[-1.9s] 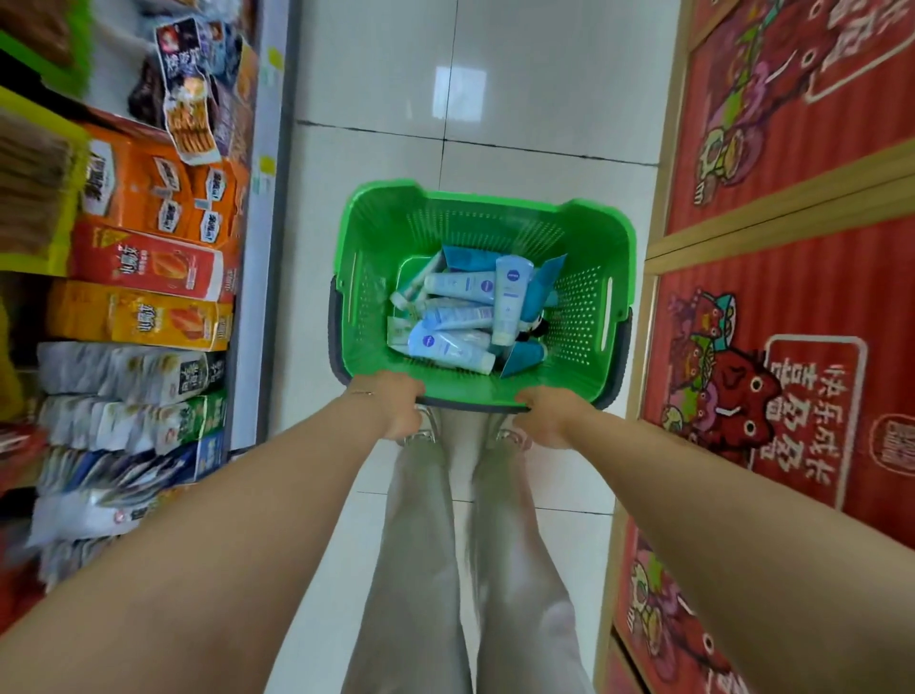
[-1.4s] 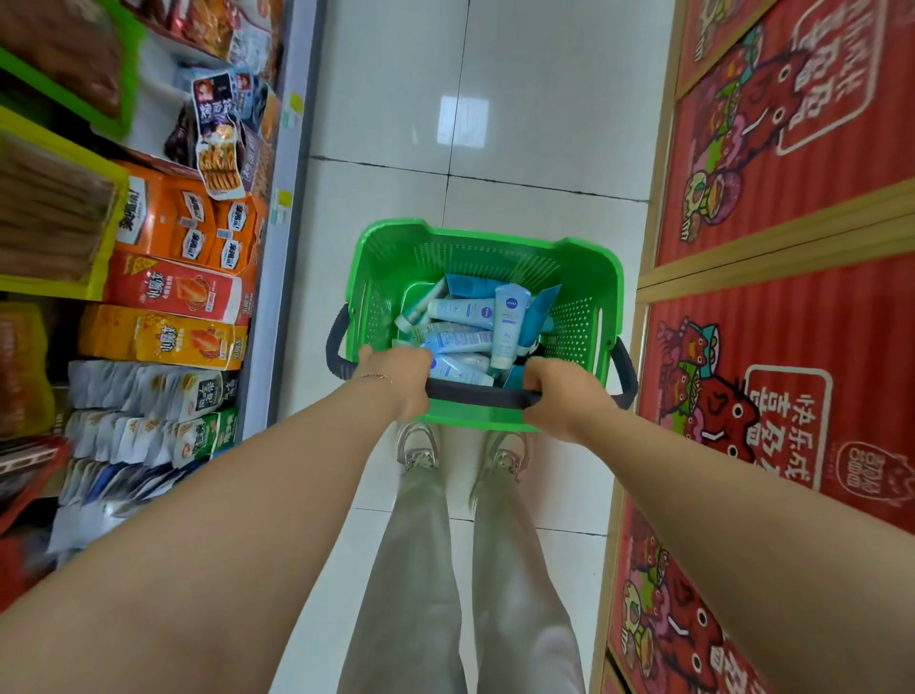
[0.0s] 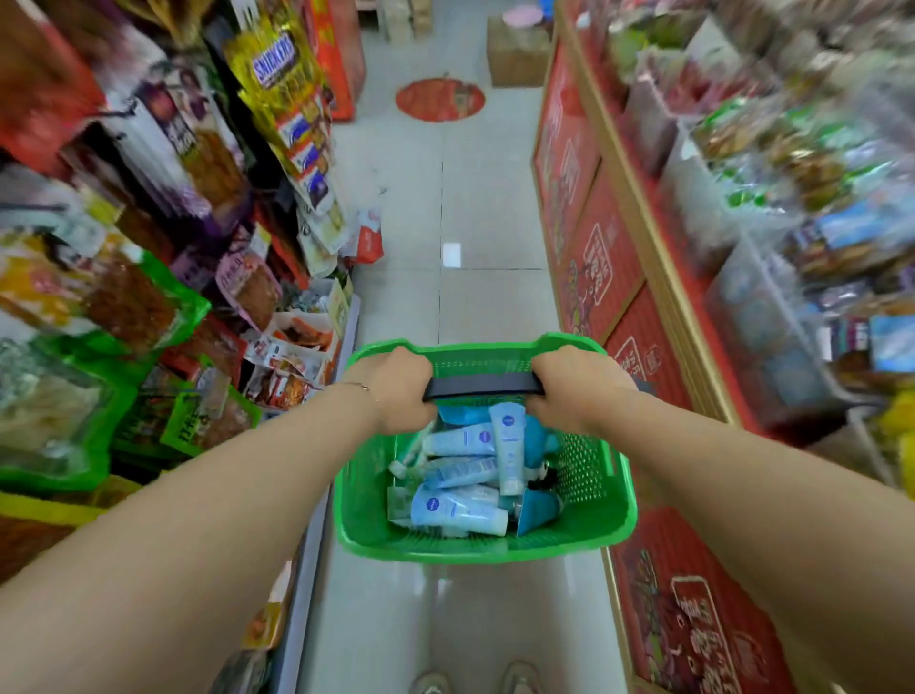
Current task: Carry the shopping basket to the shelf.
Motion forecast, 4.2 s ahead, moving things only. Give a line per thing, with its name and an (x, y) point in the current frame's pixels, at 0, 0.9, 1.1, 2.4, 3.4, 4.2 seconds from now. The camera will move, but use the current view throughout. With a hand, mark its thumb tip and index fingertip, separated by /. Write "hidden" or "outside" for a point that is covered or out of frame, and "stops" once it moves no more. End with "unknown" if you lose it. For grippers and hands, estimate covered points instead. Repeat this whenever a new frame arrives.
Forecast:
green shopping basket: (485, 455) (514, 249) (524, 172) outside outside outside
left hand: (433, 400)/(413, 395) (441, 37)/(418, 52) outside outside outside outside
right hand: (527, 388)/(541, 379) (574, 30)/(598, 35) outside outside outside outside

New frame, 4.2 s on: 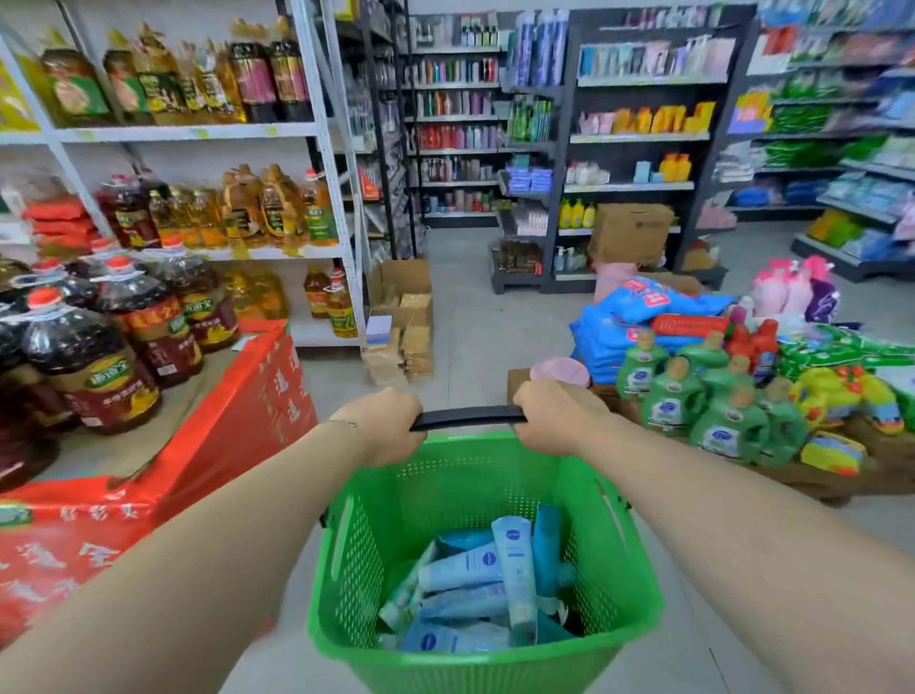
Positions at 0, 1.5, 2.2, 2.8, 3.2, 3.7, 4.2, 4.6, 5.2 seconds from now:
green shopping basket: (485, 558) (470, 251) (493, 206) (511, 189) (533, 179) (571, 158) (597, 143) (620, 141) (643, 142)
left hand: (423, 426)/(406, 431) (457, 204)/(449, 208) (480, 171)/(474, 174) (509, 156)/(504, 157) (534, 145)/(530, 147) (571, 125)/(566, 126) (601, 106)/(596, 109) (622, 105)/(616, 107) (639, 110)/(634, 112)
right hand: (516, 417)/(525, 413) (492, 206)/(497, 204) (507, 171)/(512, 170) (532, 155)/(534, 156) (556, 145)/(558, 145) (591, 124)/(593, 124) (622, 105)/(624, 108) (643, 105)/(646, 107) (659, 108)/(662, 110)

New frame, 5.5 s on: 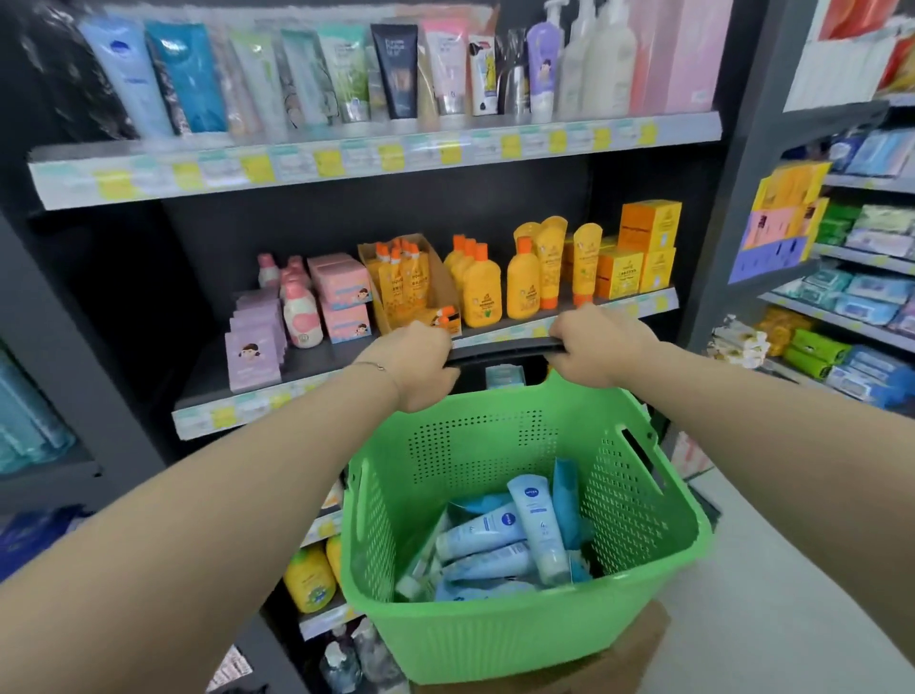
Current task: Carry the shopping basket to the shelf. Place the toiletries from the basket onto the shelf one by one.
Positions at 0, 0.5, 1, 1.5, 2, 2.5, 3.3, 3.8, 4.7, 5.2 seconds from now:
green shopping basket: (518, 527) (529, 515) (550, 533) (534, 530) (533, 521) (546, 532) (531, 484) stops
light blue Nivea tube: (539, 527) (539, 527) (539, 527) (539, 527) (539, 527) (539, 527) (539, 527) (539, 527) (509, 572) (450, 507)
left hand: (455, 359)/(434, 363) (449, 374)/(429, 378) (487, 423)/(441, 426) (489, 562)/(454, 562) (469, 571)/(461, 567) (514, 543)/(473, 587) (465, 474)/(455, 485) (466, 494)/(460, 503) (502, 511)/(485, 505) (481, 458)/(461, 436)
right hand: (544, 347)/(566, 352) (529, 356)/(545, 352) (529, 403)/(575, 393) (570, 544)/(589, 528) (586, 544)/(588, 520) (589, 540)/(624, 539) (546, 444)/(549, 455) (531, 475)/(519, 470) (506, 462)/(507, 467) (470, 399)/(475, 406)

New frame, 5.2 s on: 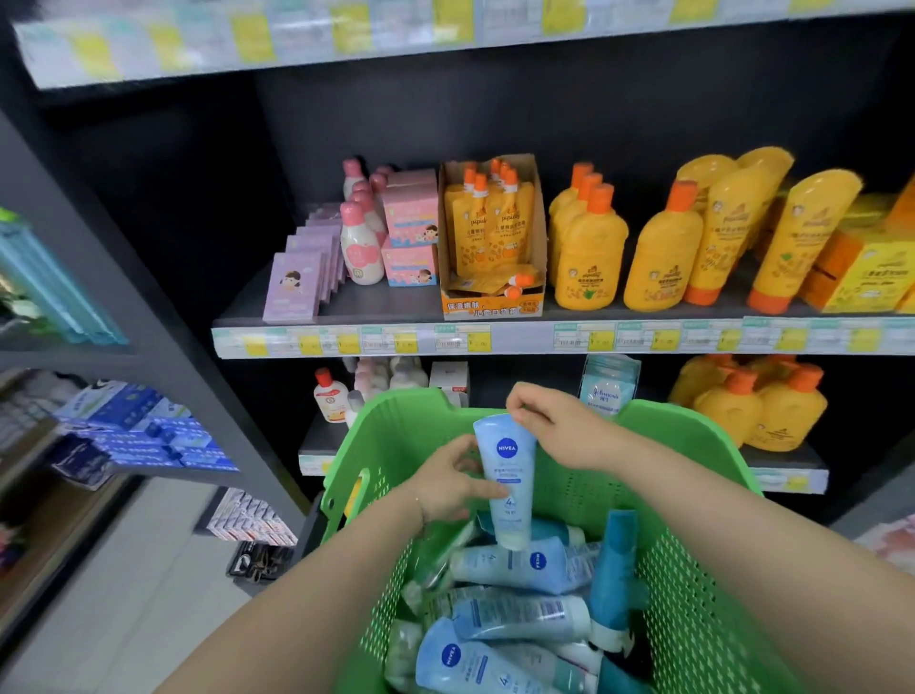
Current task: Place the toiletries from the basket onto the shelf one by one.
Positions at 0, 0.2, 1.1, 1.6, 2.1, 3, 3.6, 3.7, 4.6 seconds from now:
light blue Nivea tube: (508, 479) (499, 444) (473, 202) (448, 76) outside outside outside outside outside
left hand: (510, 487)/(501, 445) (503, 446)/(496, 399) (472, 220)/(445, 166) (439, 84)/(407, 9) outside outside outside outside outside
right hand: (519, 409)/(520, 421) (501, 369)/(512, 371) (485, 221)/(484, 159) (462, 90)/(456, 10) outside outside outside outside outside

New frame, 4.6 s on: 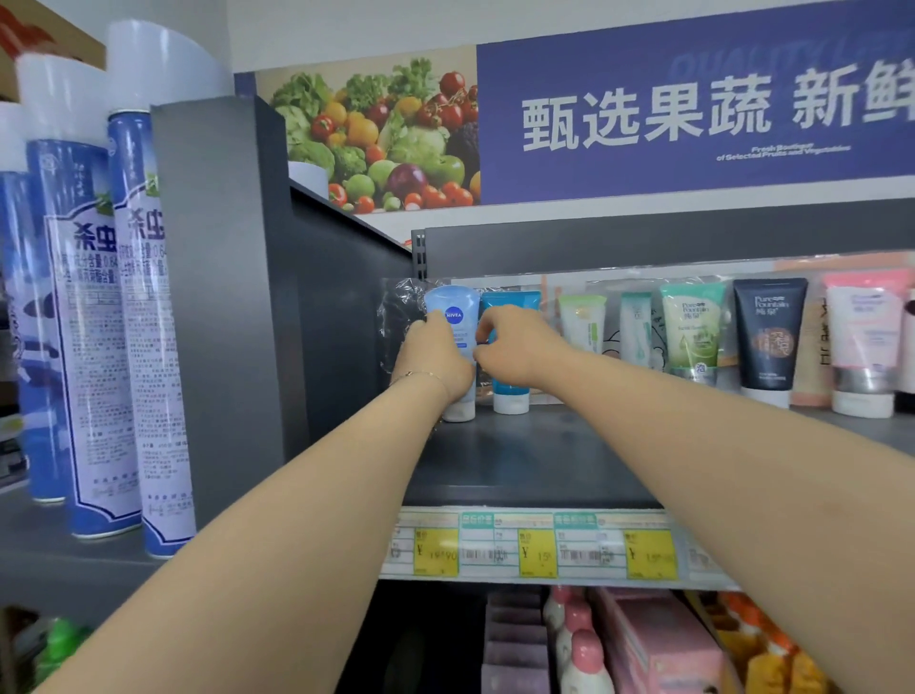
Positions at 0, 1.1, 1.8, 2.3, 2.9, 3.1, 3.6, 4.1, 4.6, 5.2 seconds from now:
left hand: (462, 356)/(445, 328) outside/(892, 605) outside outside outside outside outside outside outside outside
right hand: (486, 348)/(482, 343) outside outside outside outside outside outside outside outside outside

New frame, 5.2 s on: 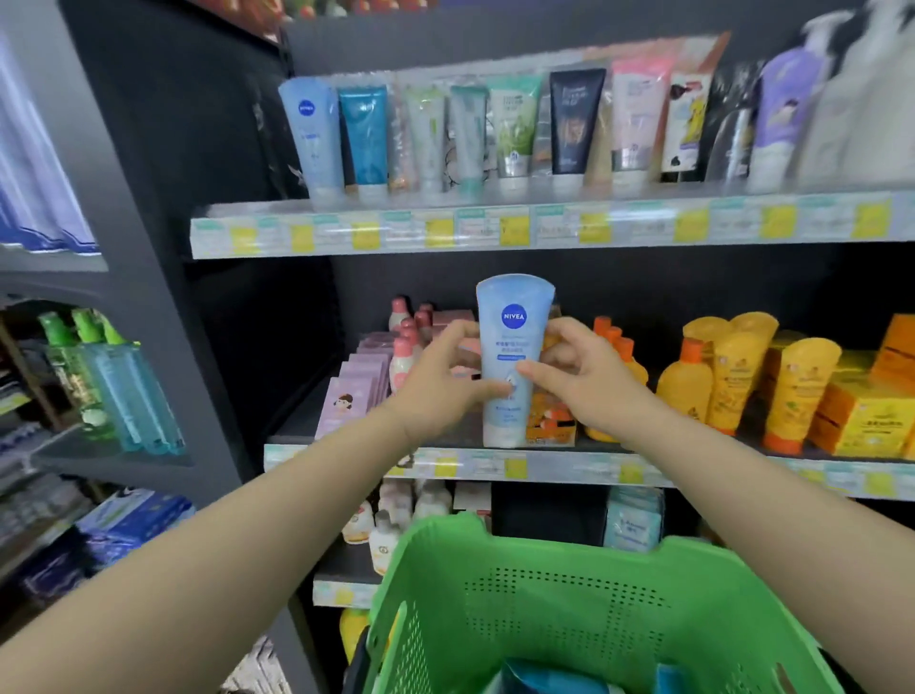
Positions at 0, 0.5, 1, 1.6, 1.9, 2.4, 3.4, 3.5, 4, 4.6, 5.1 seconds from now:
light blue Nivea tube: (510, 358) (454, 187) (364, 101) (295, 93) (294, 118) (304, 143) (301, 142) (303, 134) (303, 134) (303, 134) hidden
left hand: (510, 386)/(498, 343) (453, 217)/(443, 170) (365, 124)/(348, 87) (298, 111)/(277, 71) (296, 131)/(281, 93) (298, 146)/(291, 120) (291, 148)/(281, 129) (297, 147)/(298, 133) (369, 139)/(369, 134) (481, 361)/(481, 351) (512, 541)/(512, 525)
right hand: (516, 362)/(524, 334) (463, 199)/(482, 173) (374, 113)/(397, 94) (319, 103)/(302, 79) (320, 125)/(288, 97) (311, 158)/(298, 143) (309, 149)/(310, 144) (313, 141)/(315, 139) (365, 122)/(372, 118) (503, 377)/(508, 366) (566, 549)/(571, 542)

